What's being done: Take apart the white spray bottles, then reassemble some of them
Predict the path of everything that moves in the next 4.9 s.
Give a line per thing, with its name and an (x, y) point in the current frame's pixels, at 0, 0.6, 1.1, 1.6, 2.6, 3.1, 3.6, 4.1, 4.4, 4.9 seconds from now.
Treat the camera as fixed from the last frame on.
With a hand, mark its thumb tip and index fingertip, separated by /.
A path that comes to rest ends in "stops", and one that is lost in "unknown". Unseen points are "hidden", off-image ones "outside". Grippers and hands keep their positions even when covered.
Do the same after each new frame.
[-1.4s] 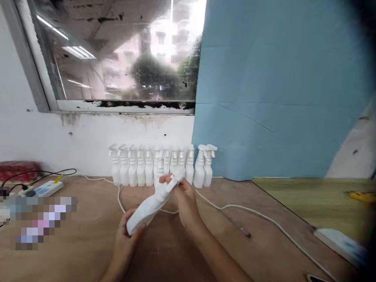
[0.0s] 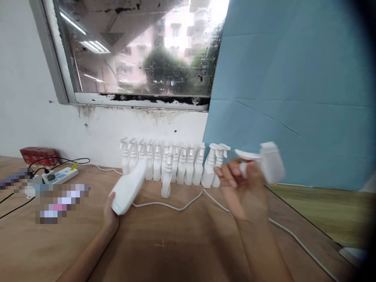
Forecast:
white trigger spray head: (264, 162) (178, 193) (164, 212) (162, 214) (162, 217) (158, 214) (159, 215) (160, 228) (159, 224) (157, 223)
small screwdriver: (251, 231) (251, 231) (251, 231) (251, 231) (203, 218) (189, 233) (180, 240) (187, 233) (187, 233) (185, 248)
thin translucent dip tube: hidden (191, 251) (200, 267) (207, 273) (226, 265) (236, 261) stops
right hand: (248, 161)/(239, 164) (180, 194)/(178, 200) (168, 215)/(165, 219) (165, 220)/(160, 221) (201, 211)/(197, 208) (180, 226)/(177, 227) (174, 232)/(172, 236) (176, 223)/(179, 235) (176, 220)/(178, 233) (177, 230)/(168, 240)

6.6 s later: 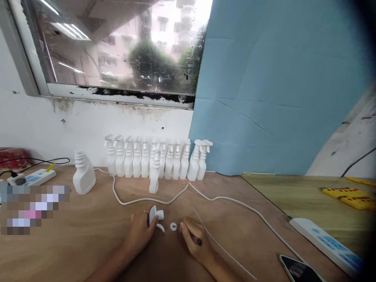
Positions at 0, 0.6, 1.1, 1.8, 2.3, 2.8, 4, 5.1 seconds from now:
white trigger spray head: (156, 217) (173, 225) stops
small screwdriver: (192, 237) (200, 220) (205, 217) (195, 185) (210, 175) (232, 161) (196, 191) (169, 204)
white plastic bottle body: (154, 177) (154, 176) (152, 184) (164, 200) (143, 195) (124, 191) (87, 181) (89, 181)
white trigger spray head: (156, 150) (156, 150) (161, 150) (195, 176) (225, 174) (267, 171) (189, 191) (145, 215)
thin translucent dip tube: hidden hidden hidden hidden hidden (197, 190) (220, 236) (211, 270)
left hand: (156, 215)/(155, 206) (156, 191)/(147, 178) (150, 194)/(149, 185) (151, 213)/(152, 199) unknown
right hand: (182, 224)/(184, 236) (192, 208)/(188, 212) (196, 205)/(192, 218) (182, 178)/(182, 175) unknown

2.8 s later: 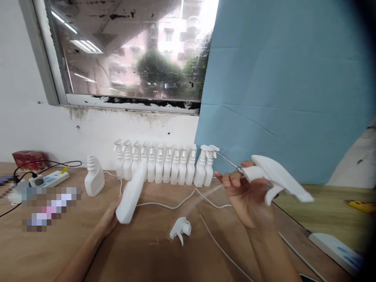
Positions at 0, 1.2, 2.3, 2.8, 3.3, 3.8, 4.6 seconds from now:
small screwdriver: (238, 168) (203, 198) (175, 209) (175, 212) (173, 215) (174, 214) (172, 225)
white plastic bottle body: (132, 194) (98, 183) (102, 183) stops
white trigger spray head: (276, 179) (195, 197) (151, 219) (152, 219) (151, 219) (147, 223) (149, 225)
thin translucent dip tube: (203, 196) (229, 248) (218, 281) stops
left hand: (124, 195)/(126, 199) (102, 192)/(87, 190) (151, 207)/(154, 212) (152, 207)/(153, 213) (153, 208)/(153, 212) (152, 209)/(153, 217) (154, 210)/(155, 222)
right hand: (262, 179)/(242, 166) (194, 200)/(198, 205) (168, 203)/(166, 209) (168, 210)/(168, 214) (166, 214)/(170, 222) (165, 209)/(169, 219) (159, 229)/(149, 227)

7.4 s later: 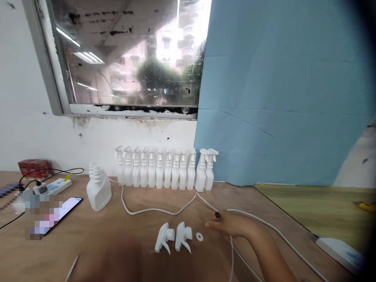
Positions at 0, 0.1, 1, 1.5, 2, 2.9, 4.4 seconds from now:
small screwdriver: (216, 214) (216, 214) (231, 217) (218, 214) (207, 215) (205, 202) (211, 204)
white plastic bottle body: (121, 173) (121, 173) (117, 187) (115, 197) (169, 237) (170, 256) (177, 252)
white trigger spray head: (119, 150) (119, 150) (115, 147) (110, 144) (179, 201) (189, 189) (190, 187)
right hand: (205, 223)/(216, 228) (207, 224)/(218, 229) (216, 223)/(221, 230) (205, 215)/(198, 214) (182, 223)/(179, 211) (183, 196)/(186, 195) (187, 196)/(187, 197)

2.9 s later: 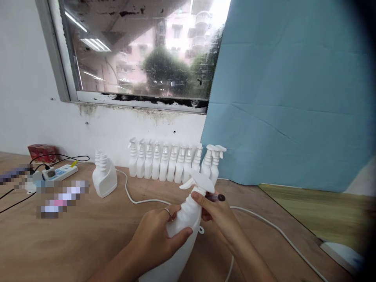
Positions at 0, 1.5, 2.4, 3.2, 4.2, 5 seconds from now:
small screwdriver: (214, 197) (221, 200) (220, 202) (222, 202) (215, 201) (242, 195)
white plastic bottle body: (176, 247) (185, 244) (186, 246) (180, 245) (174, 241) (164, 259)
white trigger spray head: (200, 183) (200, 181) (197, 182) (202, 184) (202, 185) (243, 176)
left hand: (189, 228)/(189, 213) (195, 232)/(192, 238) (190, 225)/(199, 228) (180, 228)/(198, 231) (178, 220)/(191, 226) (164, 237)/(183, 253)
right hand: (192, 190)/(193, 189) (196, 191)/(194, 192) (198, 190)/(192, 191) (203, 199)/(193, 192) (198, 198)/(193, 195) unknown

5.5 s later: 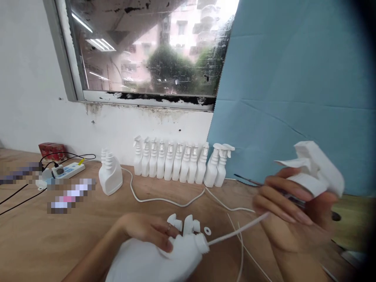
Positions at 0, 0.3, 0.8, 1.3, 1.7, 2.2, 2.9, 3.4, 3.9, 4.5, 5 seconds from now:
white trigger spray head: (191, 226) (191, 226) (191, 226) (191, 226) (191, 226) (191, 226) (191, 226) (191, 226) (191, 228) (172, 218) (172, 212)
small screwdriver: (282, 193) (306, 193) (247, 190) (234, 194) (228, 194) (234, 195) (222, 200) (195, 214) (206, 233) (198, 239) (239, 252)
white plastic bottle body: (156, 260) (137, 216) (118, 187) (115, 184) (116, 181) (117, 179) stops
white trigger spray head: (314, 169) (292, 160) (222, 178) (216, 186) (214, 186) (215, 187) (213, 192) (180, 200) (172, 205) (160, 210) (170, 225)
thin translucent dip tube: (238, 231) (262, 250) (250, 250) (246, 260) (240, 253) (237, 252) (238, 255) (237, 250) stops
left hand: (172, 251)/(177, 256) (151, 198)/(143, 199) (122, 175)/(112, 175) (119, 177)/(105, 175) (119, 177)/(108, 176) (118, 178)/(109, 174) (125, 172)/(117, 175) (173, 201)/(174, 207) (170, 203)/(170, 206) (158, 208)/(161, 212) (168, 214)/(173, 229)
right hand: (326, 193)/(289, 174) (301, 169)/(278, 164) (227, 179)/(234, 191) (217, 187)/(223, 195) (215, 191)/(220, 194) (219, 189)/(224, 197) (211, 195)/(211, 194) (185, 209)/(180, 200) (199, 218)/(193, 216) (187, 229)/(183, 216) (231, 235)/(216, 237)

